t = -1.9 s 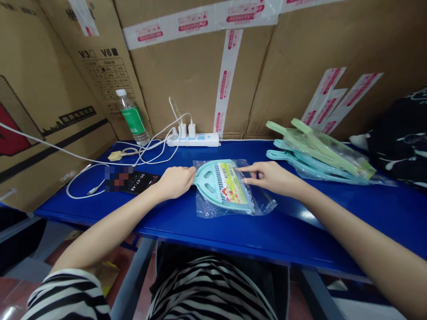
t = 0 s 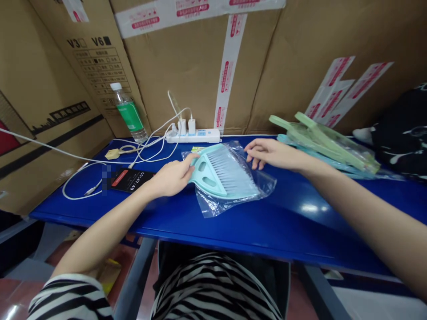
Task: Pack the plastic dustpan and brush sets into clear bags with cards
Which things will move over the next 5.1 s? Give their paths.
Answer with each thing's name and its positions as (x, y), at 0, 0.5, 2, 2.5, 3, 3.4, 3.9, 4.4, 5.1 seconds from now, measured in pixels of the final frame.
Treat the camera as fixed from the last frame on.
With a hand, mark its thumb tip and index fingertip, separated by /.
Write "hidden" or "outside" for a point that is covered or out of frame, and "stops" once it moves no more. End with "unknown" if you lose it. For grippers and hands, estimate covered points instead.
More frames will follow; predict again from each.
light blue dustpan: (222, 175) (230, 173) (224, 174) (223, 177) (222, 180) (223, 180) (223, 184) (208, 193) (204, 208)
light blue hand brush: (222, 172) (229, 169) (227, 172) (225, 174) (227, 175) (228, 175) (243, 161) stops
clear plastic bag: (231, 180) (236, 181) hidden (118, 156) stops
left hand: (192, 168)/(198, 158) (200, 164)/(203, 159) unknown
right hand: (240, 154)/(240, 155) (238, 167)/(231, 159) (237, 167)/(228, 159) (231, 175)/(226, 177) (218, 191)/(230, 195) (216, 193)/(232, 194) (235, 167)/(242, 175) (235, 169)/(242, 179) (228, 165)/(236, 171)

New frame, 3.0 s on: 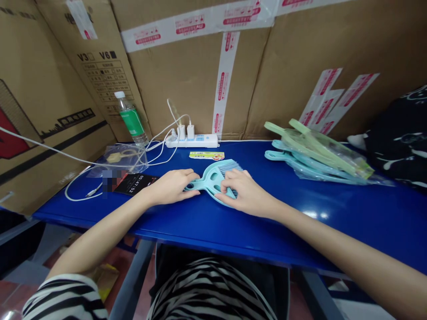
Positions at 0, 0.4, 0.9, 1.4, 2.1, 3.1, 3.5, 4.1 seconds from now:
light blue dustpan: (219, 184) (220, 184) (220, 187) (204, 196) (199, 210) (197, 202) (214, 155) (236, 146)
light blue hand brush: (223, 179) (224, 179) (238, 165) (241, 164) (241, 164) (229, 166) (242, 167) (236, 169)
left hand: (199, 191)/(198, 183) (200, 193)/(199, 186) (189, 184)/(191, 178) (176, 182)/(185, 178) (172, 189)/(181, 189) (168, 183)/(177, 183) (181, 158)/(187, 154) (214, 142)/(219, 140)
right hand: (214, 194)/(226, 198) (212, 196)/(227, 197) (230, 171)/(238, 179) (231, 173)/(238, 183) (225, 170)/(232, 175) (223, 175)/(218, 167) (221, 180)/(219, 174) (224, 178)/(224, 174)

